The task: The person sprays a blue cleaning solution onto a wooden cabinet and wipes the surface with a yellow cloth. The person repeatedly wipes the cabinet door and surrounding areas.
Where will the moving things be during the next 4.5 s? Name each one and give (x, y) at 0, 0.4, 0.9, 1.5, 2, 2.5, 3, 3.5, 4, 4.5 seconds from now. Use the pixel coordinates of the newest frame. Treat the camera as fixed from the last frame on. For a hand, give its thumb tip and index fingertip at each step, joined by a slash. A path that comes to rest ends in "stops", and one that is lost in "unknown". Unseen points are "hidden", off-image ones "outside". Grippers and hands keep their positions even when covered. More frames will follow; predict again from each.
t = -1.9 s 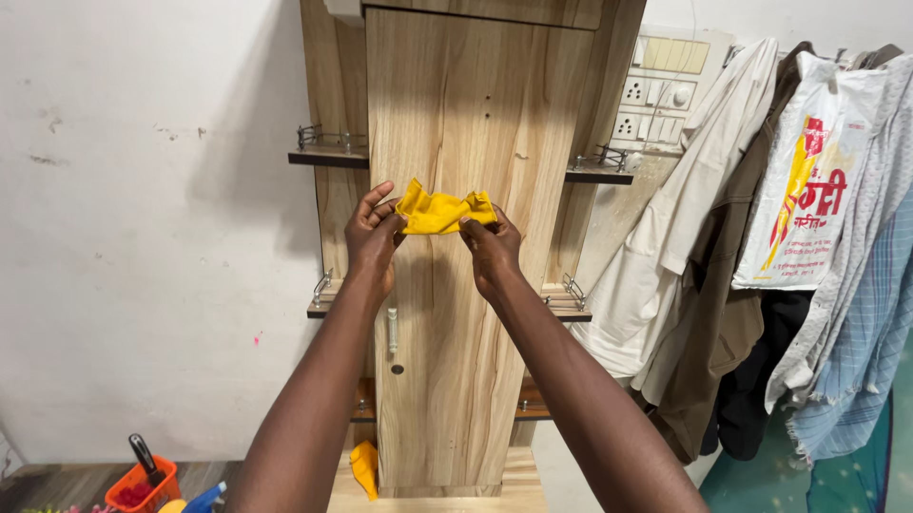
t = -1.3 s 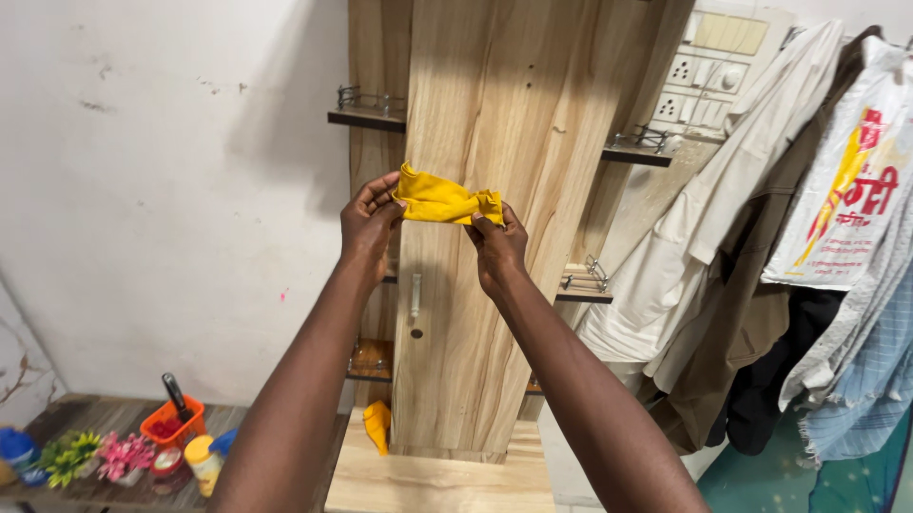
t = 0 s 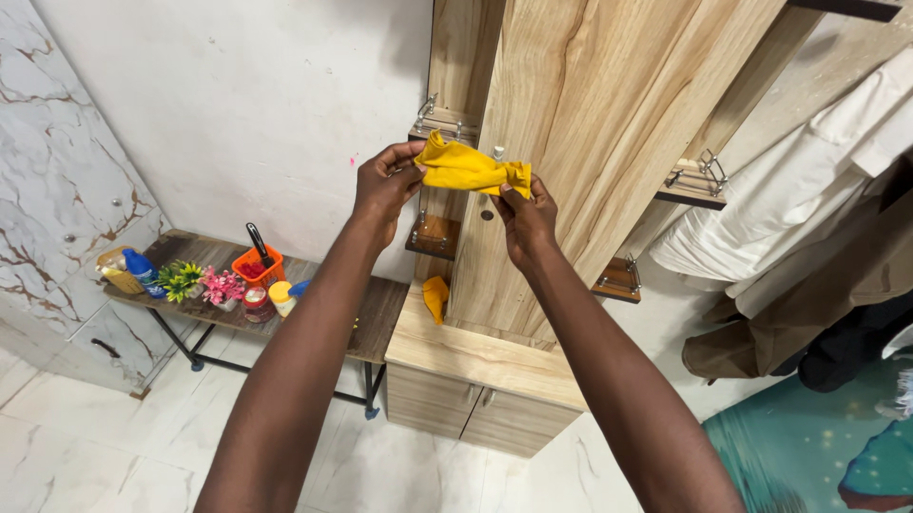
yellow cleaning cloth: (469, 170) (465, 217) (465, 258) (453, 289) (447, 313) (440, 330) (434, 330) (429, 326) (422, 330) (422, 330)
left hand: (422, 168)/(426, 148) (423, 214)/(426, 196) (429, 257)/(429, 242) (425, 291)/(424, 280) (420, 317)/(420, 305) (414, 335)/(418, 324) (412, 335)/(413, 324) (412, 327)/(412, 317) (395, 319)/(392, 310) (314, 284)/(309, 278)
right hand: (505, 185)/(511, 171) (495, 233)/(498, 220) (491, 272)/(493, 263) (478, 306)/(480, 297) (470, 328)/(471, 320) (460, 347)/(461, 338) (451, 348)/(452, 340) (448, 345)/(449, 337) (444, 331)/(448, 322) (383, 307)/(384, 300)

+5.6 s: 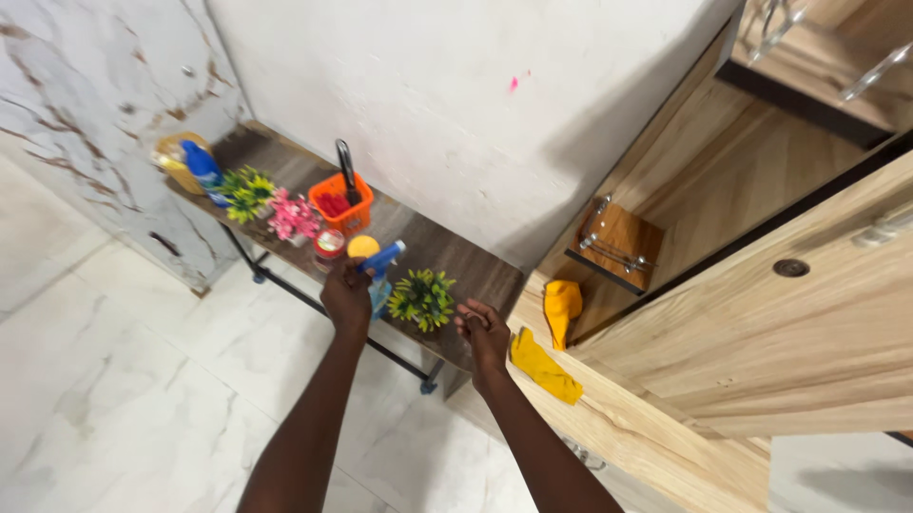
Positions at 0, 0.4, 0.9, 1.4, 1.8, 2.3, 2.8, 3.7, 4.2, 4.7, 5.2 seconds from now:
blue spray bottle: (377, 282) (351, 308) (401, 460) hidden hidden hidden hidden hidden hidden hidden hidden
left hand: (372, 272)/(363, 262) (351, 271)/(342, 258) (421, 287)/(400, 258) unknown
right hand: (471, 316)/(469, 304) (406, 313)/(419, 278) (387, 303)/(469, 227) outside unknown

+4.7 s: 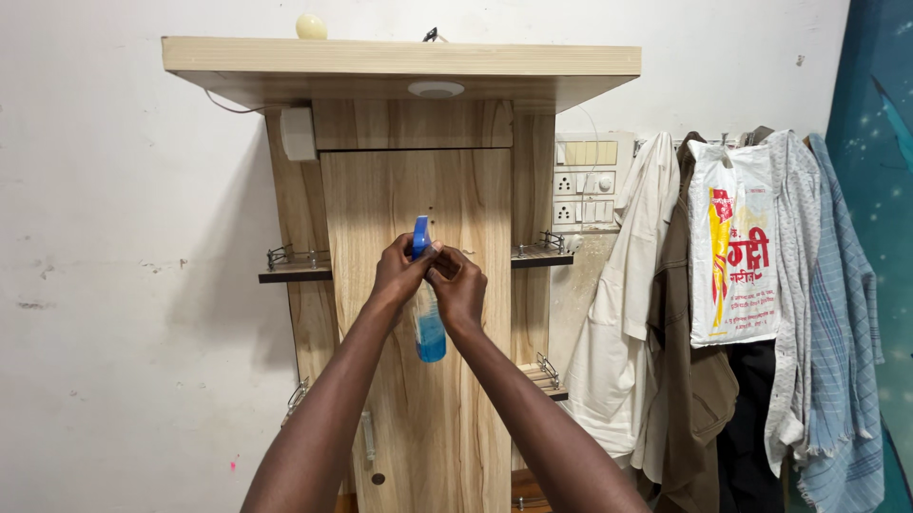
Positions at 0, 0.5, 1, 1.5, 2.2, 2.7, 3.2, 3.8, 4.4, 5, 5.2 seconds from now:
blue spray bottle: (427, 305) (457, 302) (458, 320) (405, 354) (390, 404) (403, 411) (459, 410) (487, 436) (485, 475) outside outside
left hand: (442, 245)/(430, 244) (475, 249)/(463, 254) (475, 262)/(465, 266) (422, 291)/(408, 292) (399, 350)/(388, 348) (415, 359)/(407, 354) (469, 363)/(457, 361) (500, 388)/(488, 382) (495, 423)/(485, 422) (439, 478)/(429, 453) (422, 492)/(410, 460)
right hand: (429, 270)/(435, 245) (459, 266)/(468, 247) (456, 284)/(466, 266) (402, 308)/(409, 299) (384, 364)/(392, 345) (400, 377)/(409, 356) (458, 376)/(464, 358) (487, 400)/(495, 384) (482, 434)/(488, 417) (429, 483)/(435, 463) (410, 491)/(416, 473)

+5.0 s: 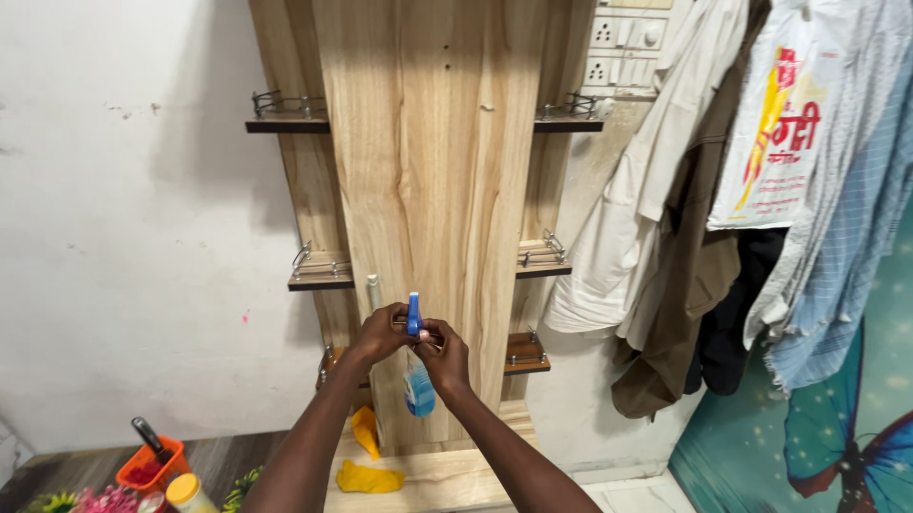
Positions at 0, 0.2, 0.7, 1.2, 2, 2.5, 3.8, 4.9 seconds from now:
blue spray bottle: (417, 370) (398, 377) (333, 403) (299, 406) (286, 416) (290, 432) (292, 437) (291, 446)
left hand: (424, 340)/(415, 316) (406, 351)/(395, 321) (336, 381)/(327, 350) (304, 391)/(298, 365) (296, 412)/(291, 399) (294, 430)/(291, 418) (289, 442)/(290, 435) (370, 469)/(374, 463)
right hand: (414, 344)/(420, 327) (394, 350)/(401, 334) (330, 381)/(336, 362) (296, 391)/(304, 371) (289, 413)/(293, 397) (298, 434)/(300, 416) (306, 457)/(304, 447) (389, 472)/(381, 460)

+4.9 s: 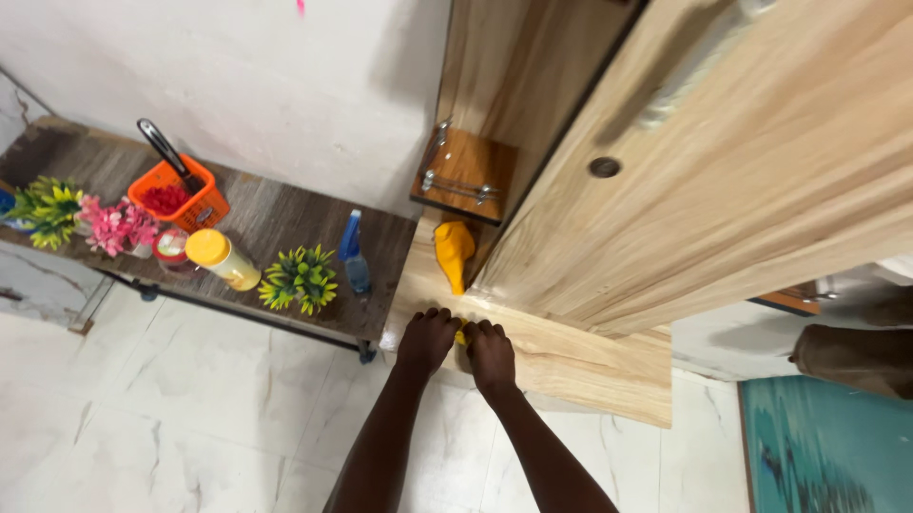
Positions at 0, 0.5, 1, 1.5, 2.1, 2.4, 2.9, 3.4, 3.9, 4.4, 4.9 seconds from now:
yellow cleaning cloth: (461, 335) (542, 339) (885, 437) hidden hidden hidden hidden hidden hidden hidden hidden
left hand: (449, 331)/(455, 324) (509, 335)/(512, 312) (756, 298)/(731, 264) unknown
right hand: (474, 346)/(467, 327) (538, 328)/(543, 312) (758, 319)/(778, 304) unknown

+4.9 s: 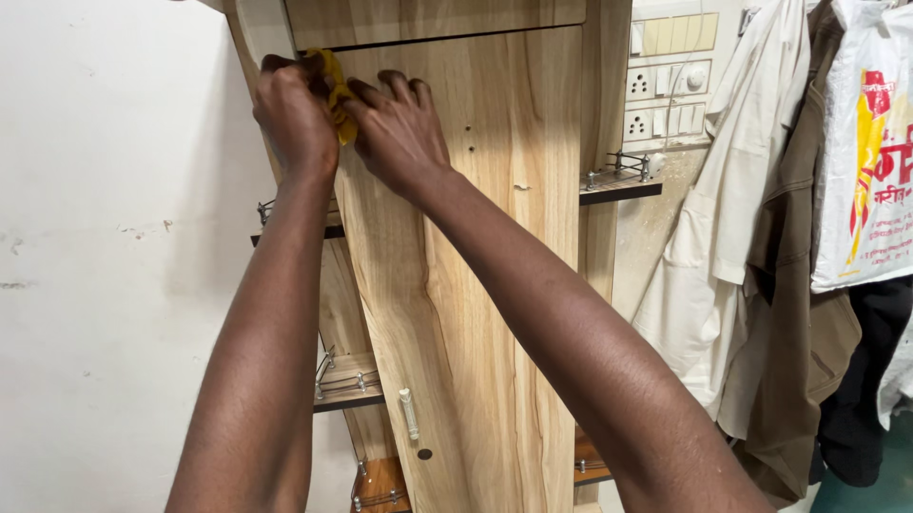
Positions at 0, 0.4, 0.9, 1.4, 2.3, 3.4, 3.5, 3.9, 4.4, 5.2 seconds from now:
yellow cleaning cloth: (337, 100) (340, 75) (404, 74) (489, 64) (576, 49) (551, 110) (548, 110) (519, 117) (481, 130) (348, 132)
left hand: (297, 83)/(310, 73) (301, 81)/(319, 88) (383, 75)/(386, 59) (468, 61)/(474, 54) (550, 35)/(553, 42) (545, 87)/(566, 71) (539, 91)/(562, 75) (494, 113)/(508, 106) (363, 141)/(372, 116) (322, 128)/(345, 110)
right hand: (375, 131)/(352, 103) (375, 151)/(360, 111) (407, 152)/(419, 113) (488, 138)/(500, 106) (568, 110)/(576, 105) (589, 91)/(583, 76) (576, 94)/(575, 80) (541, 122)/(547, 102) (508, 143)/(508, 128) (371, 144)/(367, 120)

